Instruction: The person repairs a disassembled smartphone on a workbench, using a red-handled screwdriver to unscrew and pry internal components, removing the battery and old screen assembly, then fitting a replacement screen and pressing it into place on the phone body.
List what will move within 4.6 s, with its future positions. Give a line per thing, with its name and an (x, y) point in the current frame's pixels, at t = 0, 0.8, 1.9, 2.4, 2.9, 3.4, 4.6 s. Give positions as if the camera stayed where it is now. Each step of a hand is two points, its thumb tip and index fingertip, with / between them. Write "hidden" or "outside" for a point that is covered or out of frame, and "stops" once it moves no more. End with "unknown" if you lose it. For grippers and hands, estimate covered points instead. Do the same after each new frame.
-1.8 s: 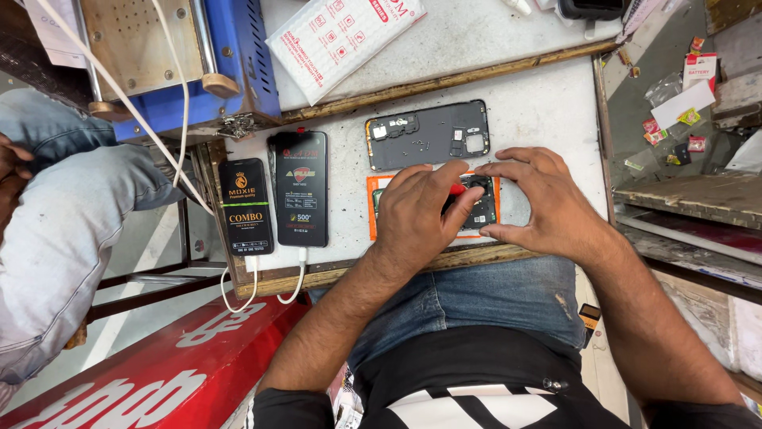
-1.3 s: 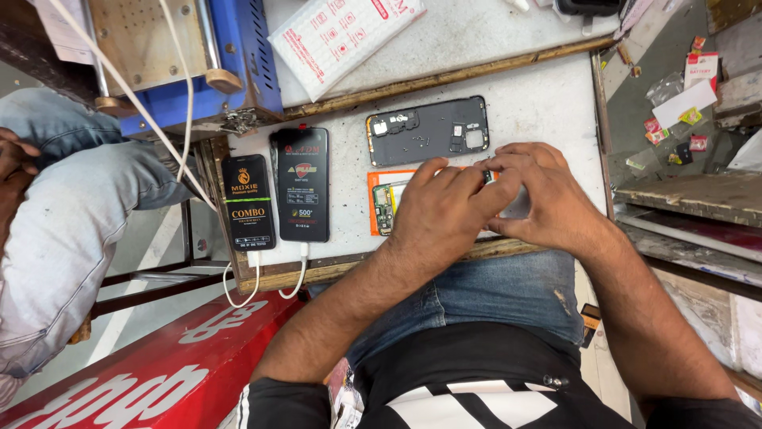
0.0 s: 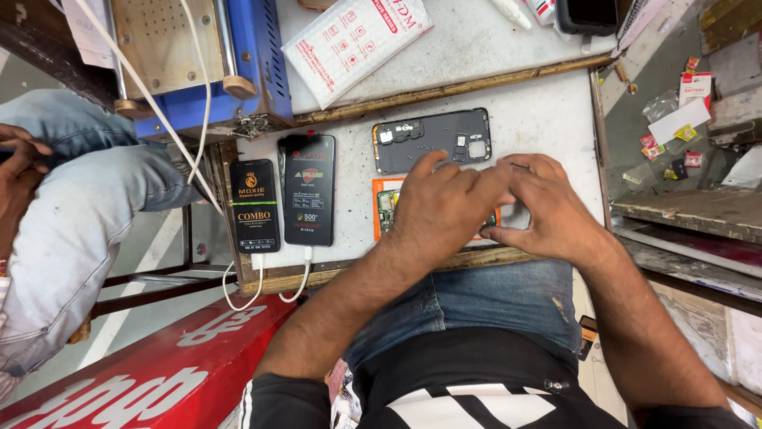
red-handled screwdriver: hidden (488, 183) hidden hidden (422, 167) hidden hidden
opened phone body with battery: (395, 209) (440, 209) (423, 210) (414, 206) (406, 206) (439, 209) (439, 209)
left hand: (498, 210)/(506, 184) (500, 193)/(485, 169) (511, 209)/(529, 186) (501, 212)/(520, 183) (503, 210)/(523, 186) (502, 212)/(528, 185) (425, 176)/(401, 156)
right hand: (489, 234)/(487, 181) (495, 213)/(492, 187) (495, 234)/(497, 152) (488, 235)/(498, 147) (492, 234)/(490, 175) (502, 223)/(502, 185) (448, 160)/(434, 143)

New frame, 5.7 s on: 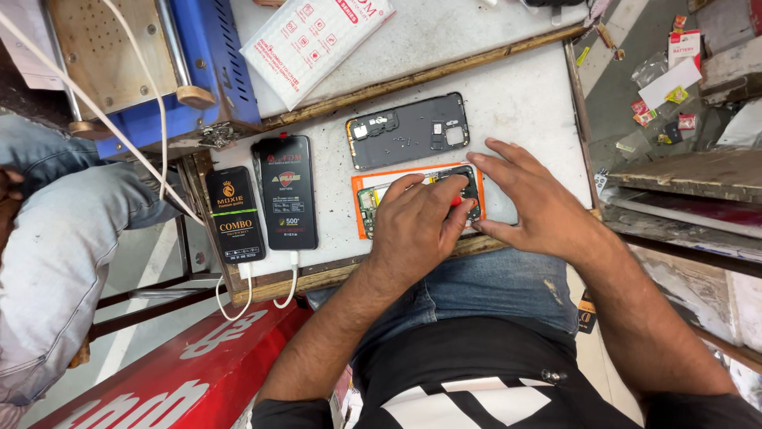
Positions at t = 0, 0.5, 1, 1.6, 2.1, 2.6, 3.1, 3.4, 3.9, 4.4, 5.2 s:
red-handled screwdriver: (457, 201) hidden hidden hidden hidden (456, 184) (448, 200) (456, 203) (469, 210) (483, 216) (490, 218)
opened phone body with battery: (417, 200) (410, 203) (406, 204) (408, 199) (401, 201) (418, 201) (407, 201) (409, 199) (415, 202) stops
left hand: (471, 206)/(464, 180) (493, 220)/(517, 199) (490, 214)/(513, 180) (496, 215)/(518, 186) (497, 218)/(510, 201) (476, 188)/(461, 161) (466, 205)/(448, 171) (475, 223)/(484, 204) (493, 240)/(518, 221) (501, 231)/(512, 216) (501, 228)/(508, 220)
right hand: (480, 230)/(473, 157) (482, 228)/(480, 159) (490, 223)/(475, 167) (485, 224)/(485, 153) (490, 228)/(474, 170) (486, 218)/(476, 171) (492, 212)/(487, 199) (495, 216)/(490, 195) (486, 232)/(480, 183) (489, 231)/(480, 186) (494, 227)/(469, 193)

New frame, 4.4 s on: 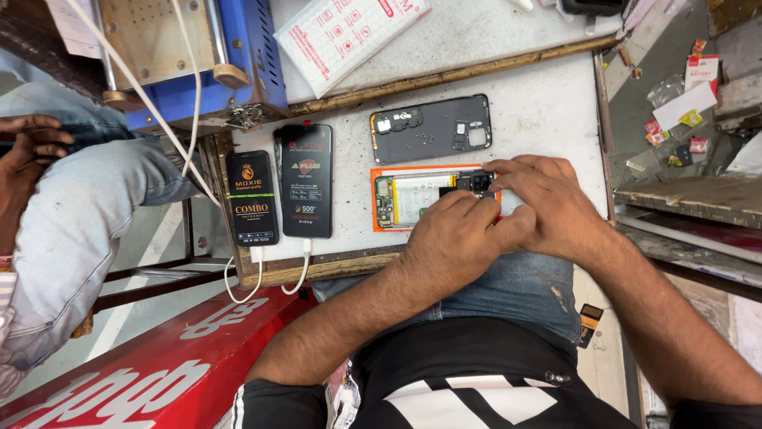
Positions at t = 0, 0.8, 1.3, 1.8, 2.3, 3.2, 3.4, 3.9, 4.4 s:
red-handled screwdriver: (497, 219) (504, 221) (509, 228) hidden hidden (354, 208) hidden hidden hidden
black motherboard cover plate: (474, 185) (474, 185) (474, 185) (474, 185) (474, 185) (460, 191) (454, 193) (462, 185) (464, 192)
left hand: (514, 235)/(526, 221) (514, 233)/(522, 225) (514, 231)/(531, 212) (504, 231)/(524, 214) (504, 230)/(519, 213) (376, 198)/(355, 160) (418, 224)/(395, 179) (431, 225)/(406, 178) (457, 228)/(439, 202)
right hand: (499, 235)/(494, 190) (504, 232)/(482, 196) (499, 233)/(488, 195) (506, 233)/(489, 199) (503, 232)/(492, 202) (490, 214)/(481, 186) (478, 227)/(459, 191) (483, 210)/(470, 200) (485, 205)/(476, 197)

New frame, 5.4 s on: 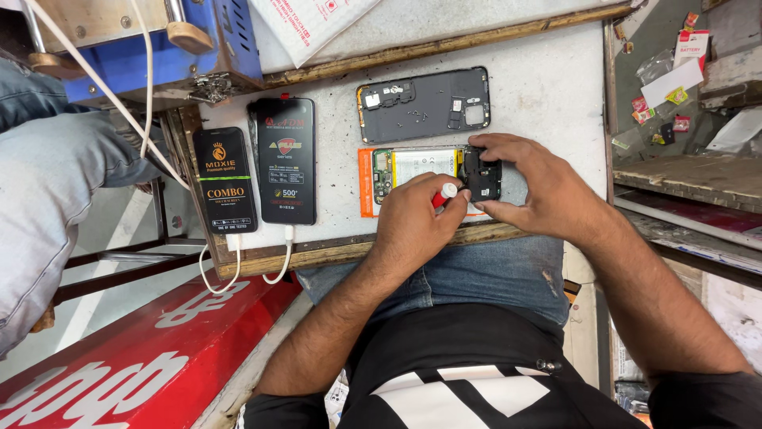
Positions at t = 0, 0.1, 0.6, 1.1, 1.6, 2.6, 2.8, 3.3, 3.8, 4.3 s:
red-handled screwdriver: (442, 197) (442, 196) (442, 190) (440, 189) (440, 190) (447, 188) (447, 187) (446, 187) (444, 186) (411, 206)
black motherboard cover plate: (481, 174) (482, 174) (485, 173) (485, 174) (490, 174) (527, 174) (529, 172) (552, 153) (516, 144) (411, 115)
left hand: (468, 195)/(459, 189) (471, 194)/(459, 187) (473, 186)/(462, 183) (472, 187)/(459, 178) (471, 186)/(460, 178) (476, 183)/(461, 171) (474, 182)/(461, 171) (473, 181)/(458, 171) (470, 183)/(458, 170) (443, 202)/(435, 180)
right hand: (485, 207)/(488, 153) (486, 205)/(493, 152) (488, 207)/(495, 158) (490, 208)/(490, 164) (497, 208)/(506, 159) (523, 210)/(516, 142) (525, 207)/(518, 137) (536, 188)/(542, 119) (500, 180)/(511, 99) (474, 117)/(470, 81)

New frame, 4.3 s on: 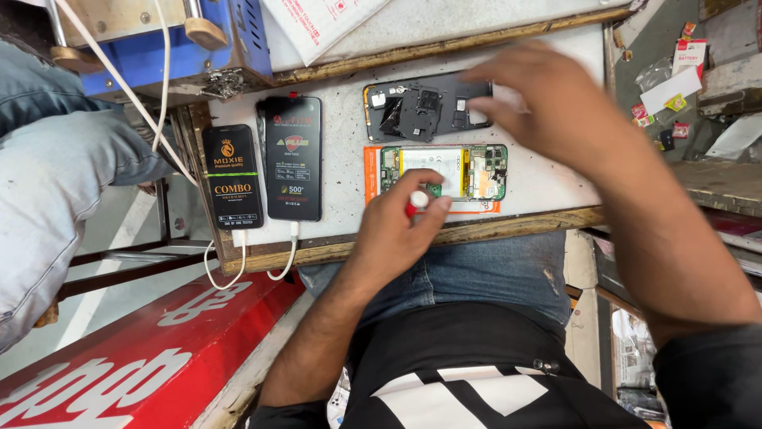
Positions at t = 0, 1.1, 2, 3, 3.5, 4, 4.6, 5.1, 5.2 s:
red-handled screwdriver: (414, 205) (344, 174) (363, 174) stops
left hand: (446, 201)/(438, 179) (357, 188)/(337, 152) (410, 212)/(393, 196) (412, 212)/(395, 199) (409, 211)/(394, 199) stops
right hand: (477, 118)/(473, 82) (481, 115)/(479, 104) (492, 218)/(486, 160) (519, 194)/(527, 147) (485, 215)/(490, 161) (527, 193)/(529, 151) (500, 186)/(502, 150) (487, 183)/(483, 168) (487, 181)/(482, 166)

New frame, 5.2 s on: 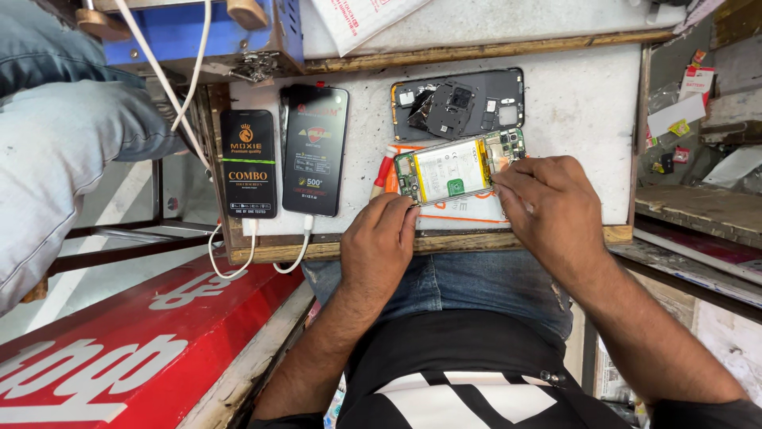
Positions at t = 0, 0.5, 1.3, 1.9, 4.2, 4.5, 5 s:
opened phone body with battery: (460, 168) (459, 169) (463, 173) (463, 172) (516, 166) stops
replacement screen in bubble wrap: hidden hidden hidden hidden outside (492, 150) (471, 206)
left hand: (416, 211)/(406, 200) (416, 211)/(405, 201) (415, 211)/(407, 199) (411, 201)/(405, 197) outside (450, 165)/(439, 149) (429, 168)/(440, 159)
right hand: (503, 190)/(500, 174) (502, 195)/(498, 178) (495, 206)/(501, 182) (494, 208)/(496, 182) (533, 187)/(544, 138) (516, 166)/(480, 139) (514, 194)/(471, 199)

